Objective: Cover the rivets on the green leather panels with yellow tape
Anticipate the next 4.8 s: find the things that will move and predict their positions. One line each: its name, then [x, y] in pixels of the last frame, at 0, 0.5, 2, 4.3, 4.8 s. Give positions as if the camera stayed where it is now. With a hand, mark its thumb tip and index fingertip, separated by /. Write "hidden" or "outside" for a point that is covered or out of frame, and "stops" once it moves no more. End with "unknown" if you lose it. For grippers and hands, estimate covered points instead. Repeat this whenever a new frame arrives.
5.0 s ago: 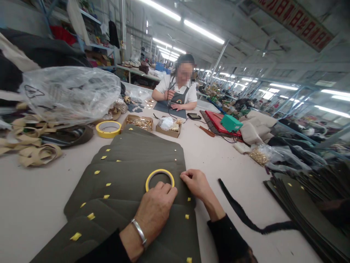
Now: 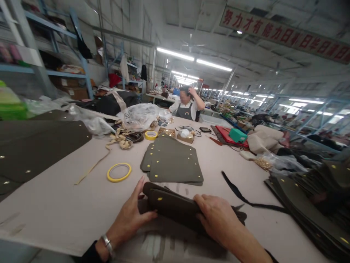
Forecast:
stack of green leather panels: [183, 209] [192, 209] [188, 198] [183, 206] [178, 210]
left hand: [152, 207]/[145, 178] [184, 208]/[195, 189] [179, 200]/[191, 188] unknown
right hand: [204, 214]/[198, 208] [203, 217]/[201, 206] [248, 211]/[244, 208] [194, 202]/[192, 179] [190, 199]/[190, 188]

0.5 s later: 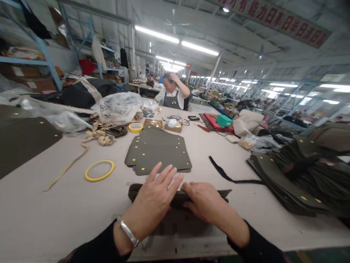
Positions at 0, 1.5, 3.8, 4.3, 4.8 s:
stack of green leather panels: [178, 199] [173, 189] [170, 196] [166, 202] [170, 195]
left hand: [169, 200]/[179, 179] [166, 192]/[178, 178] unknown
right hand: [189, 204]/[187, 194] [230, 191]/[226, 189] [181, 191]/[179, 169] [177, 189]/[177, 178] [181, 198]/[175, 194]

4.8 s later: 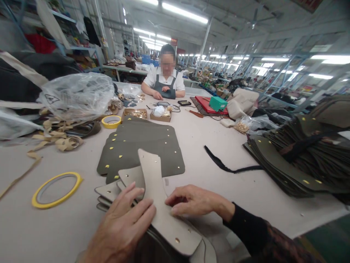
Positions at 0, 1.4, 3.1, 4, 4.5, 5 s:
stack of green leather panels: [156, 216] [148, 194] [153, 197] [141, 198] [132, 201] [133, 201]
right hand: [173, 214]/[165, 207] [184, 202]/[183, 194] [194, 188]/[196, 182] [187, 199]/[189, 182] [195, 196]/[196, 172] [196, 192]/[194, 187]

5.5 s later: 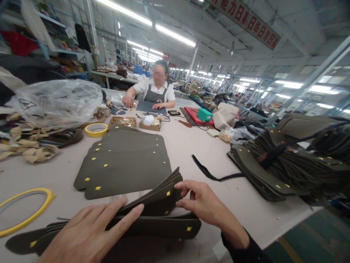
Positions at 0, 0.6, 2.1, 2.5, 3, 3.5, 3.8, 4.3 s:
stack of green leather panels: [120, 221] [121, 222] [134, 215] [138, 221] [194, 192] [251, 183] [267, 167] [263, 167]
left hand: [107, 232]/[138, 210] [104, 234]/[138, 209] [98, 218]/[124, 197] [84, 230]/[85, 202] unknown
right hand: [179, 205]/[174, 189] [178, 202]/[177, 204] [178, 217]/[177, 214] [179, 218]/[179, 203] [214, 218]/[206, 201] [289, 209]/[280, 205] [282, 174]/[283, 176] [292, 184]/[305, 187]

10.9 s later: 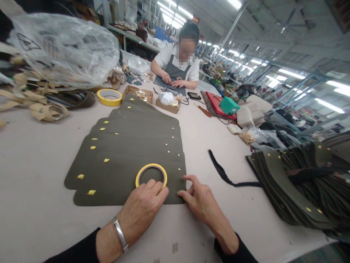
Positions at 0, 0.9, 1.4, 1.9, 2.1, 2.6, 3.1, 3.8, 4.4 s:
thin yellow tape roll: [151, 180] [146, 172] [155, 193] [156, 190] [160, 187] [152, 179] [128, 172] [126, 199] [130, 194]
green leather panel: [129, 183] [129, 183] [129, 183] [129, 183] [129, 183] [129, 183] [133, 189] [123, 207] [123, 207]
left hand: [159, 195]/[162, 200] [158, 186]/[165, 178] [166, 206]/[170, 181] [170, 202]/[171, 209] [170, 199]/[173, 204] [159, 196]/[163, 199] [136, 187]/[145, 187] [142, 211]/[149, 184] [143, 207]/[149, 213]
right hand: [183, 192]/[181, 183] [183, 199]/[179, 205] [179, 202]/[173, 196] [180, 199]/[175, 203] [184, 183]/[183, 187] [183, 176]/[180, 179] [183, 179]/[179, 181] [166, 199]/[160, 195] [159, 201]/[154, 205]

